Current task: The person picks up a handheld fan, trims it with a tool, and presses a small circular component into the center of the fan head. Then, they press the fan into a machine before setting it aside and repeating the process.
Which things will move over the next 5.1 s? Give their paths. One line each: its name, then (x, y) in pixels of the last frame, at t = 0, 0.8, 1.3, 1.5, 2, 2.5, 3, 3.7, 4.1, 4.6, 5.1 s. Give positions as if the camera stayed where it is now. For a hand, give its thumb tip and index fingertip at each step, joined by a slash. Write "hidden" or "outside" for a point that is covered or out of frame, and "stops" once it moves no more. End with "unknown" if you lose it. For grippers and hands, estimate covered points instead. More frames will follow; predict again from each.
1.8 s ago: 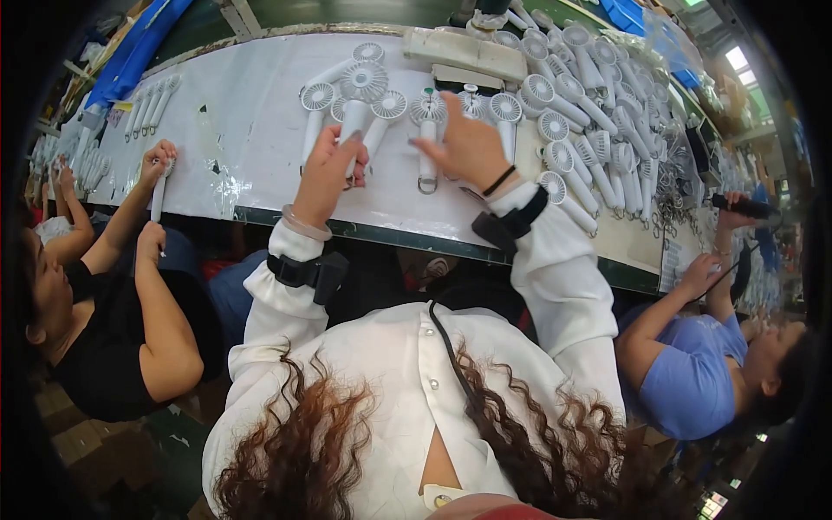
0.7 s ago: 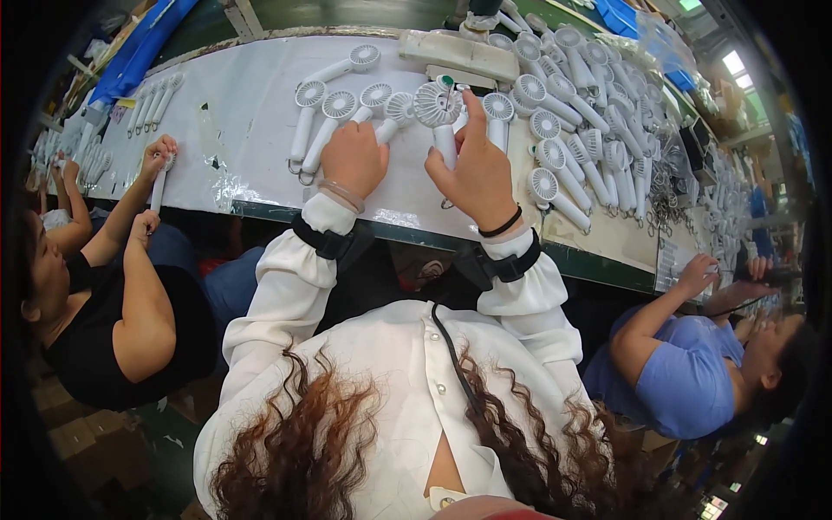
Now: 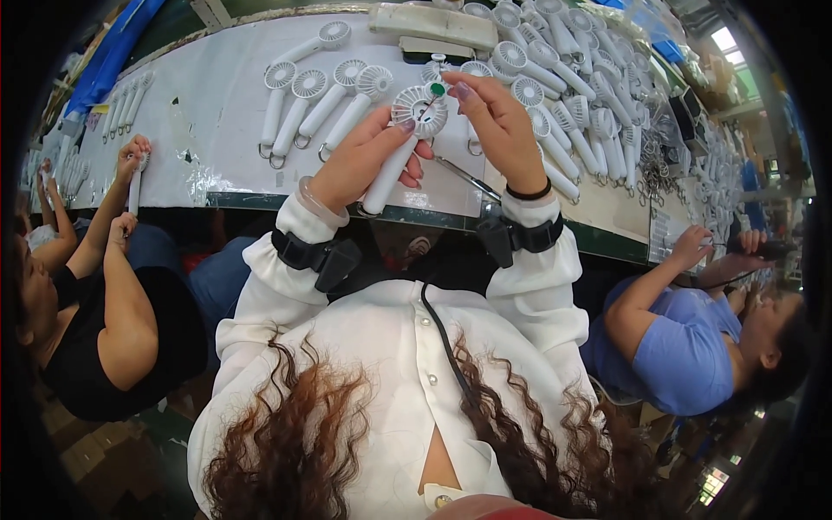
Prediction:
white handheld fan: (404, 143) (392, 156) (395, 161) (396, 164) (386, 157) (388, 161) (390, 165) (393, 170) (398, 170) (395, 166) (391, 165)
left hand: (407, 125)/(421, 125) (412, 138)/(408, 142) (416, 139)/(411, 149) (420, 140)/(412, 155) (415, 136)/(400, 147) (416, 137)/(404, 149) (412, 141)/(409, 148) (402, 142)/(415, 151) (407, 133)/(424, 151) (403, 133)/(419, 146) (401, 133)/(415, 143)
right hand: (461, 95)/(451, 78) (440, 133)/(433, 114) (444, 125)/(433, 111) (445, 124)/(434, 111) (437, 139)/(430, 122) (448, 138)/(431, 118) (441, 138)/(419, 119) (441, 139)/(417, 129) (448, 132)/(427, 123) (447, 131)/(424, 124) (445, 138)/(422, 128)

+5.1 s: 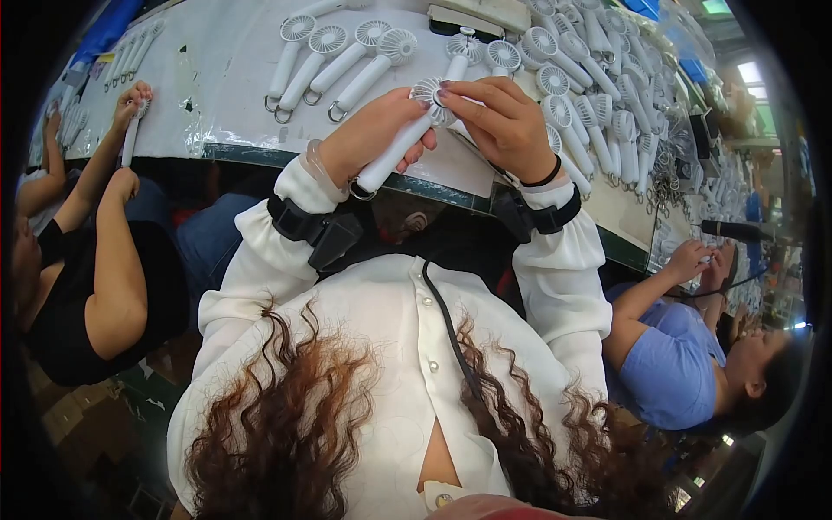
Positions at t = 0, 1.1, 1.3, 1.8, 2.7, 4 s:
left hand: (422, 101)/(434, 114) (424, 104)/(430, 114) (427, 105)/(429, 113) (418, 101)/(419, 116) (416, 102)/(422, 124) (421, 105)/(419, 106)

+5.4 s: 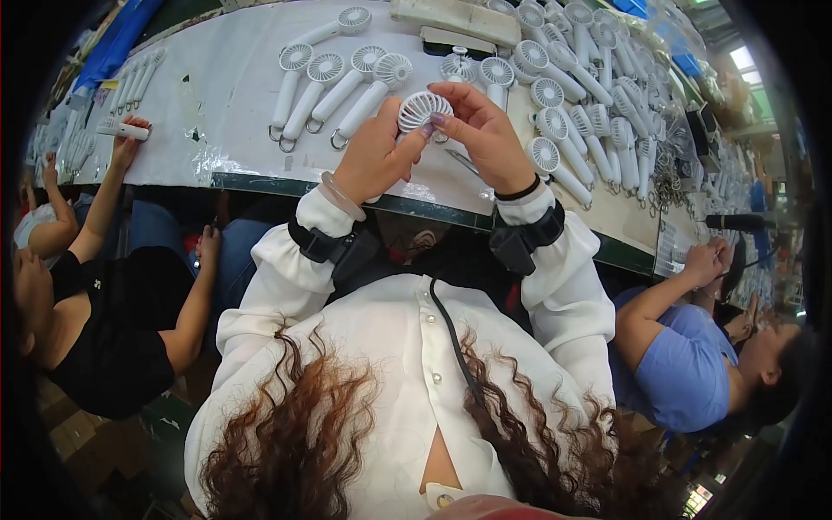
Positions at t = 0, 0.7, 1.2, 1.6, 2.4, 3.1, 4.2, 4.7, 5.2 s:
white handheld fan: (406, 136) (404, 140) (409, 134) (448, 88) (459, 35) (454, 31) (443, 52) (421, 92) (402, 113)
left hand: (426, 131)/(414, 125) (416, 119)/(421, 121) (418, 110)/(425, 113) (442, 105)/(439, 89) (458, 50)/(445, 31) (449, 47)/(439, 31) (438, 76)/(429, 53) (411, 127)/(400, 92) (394, 135)/(381, 113)
right hand: (436, 118)/(428, 89) (433, 126)/(423, 88) (435, 114)/(427, 80) (475, 61)/(472, 41) (487, 29)/(482, 22) unknown

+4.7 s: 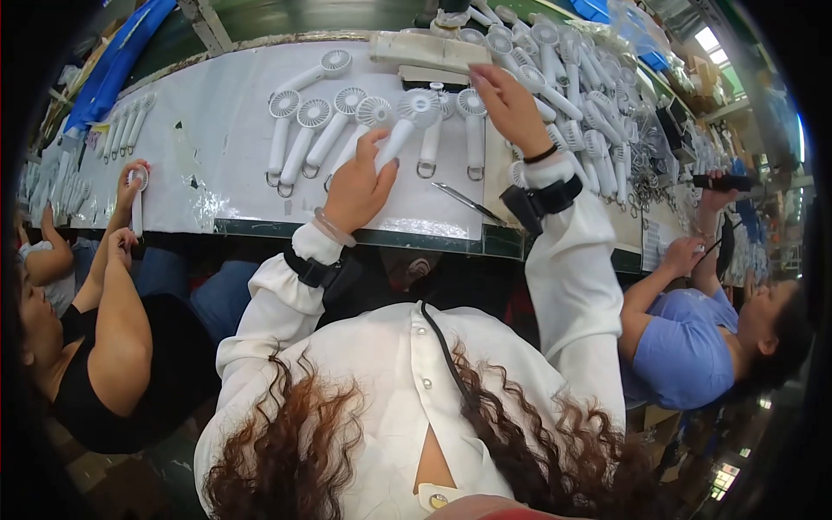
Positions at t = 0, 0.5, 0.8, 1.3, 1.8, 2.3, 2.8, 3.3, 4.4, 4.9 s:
white handheld fan: (402, 133) (386, 152) (385, 148) (411, 136) (412, 138) (411, 137) (409, 136) (379, 135) (390, 145) (390, 145)
white handheld fan: (432, 134) (432, 134) (432, 134) (432, 134) (432, 134) (432, 134) (432, 134) (435, 129) (414, 179) (413, 193)
left hand: (396, 166)/(382, 133) (380, 173)/(366, 153) (380, 161)/(368, 151) (387, 145)/(414, 158) (389, 149)/(413, 164) (389, 151)/(414, 162) (387, 151)/(411, 161) (371, 152)/(362, 149) (419, 155)/(431, 160) (429, 158)/(432, 176)
right hand: (472, 86)/(469, 70) (425, 124)/(443, 96) (431, 122)/(448, 96) (417, 143)/(394, 138) (413, 144)/(390, 144) (412, 144)/(389, 143) (410, 143)/(387, 143) (427, 136)/(451, 104) (458, 126)/(435, 104) (454, 141)/(431, 126)

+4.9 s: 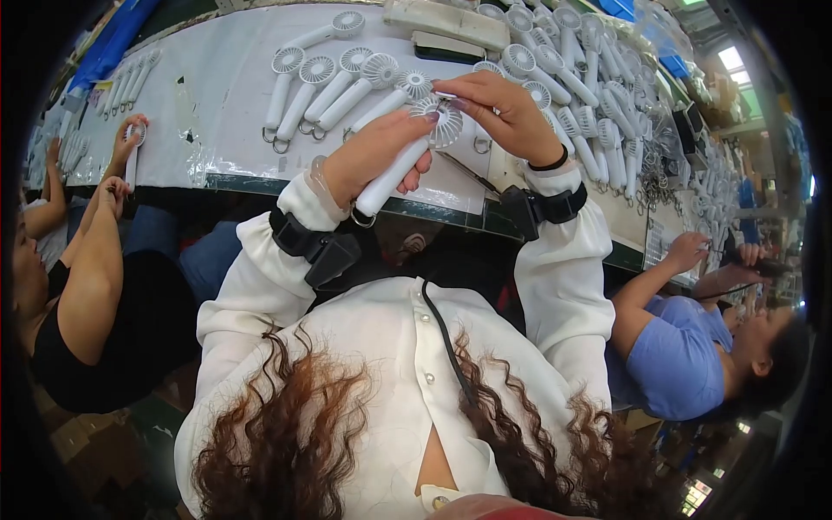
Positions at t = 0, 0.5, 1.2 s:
right hand: (461, 105)/(438, 86) (454, 117)/(436, 100) (456, 125)/(445, 110)

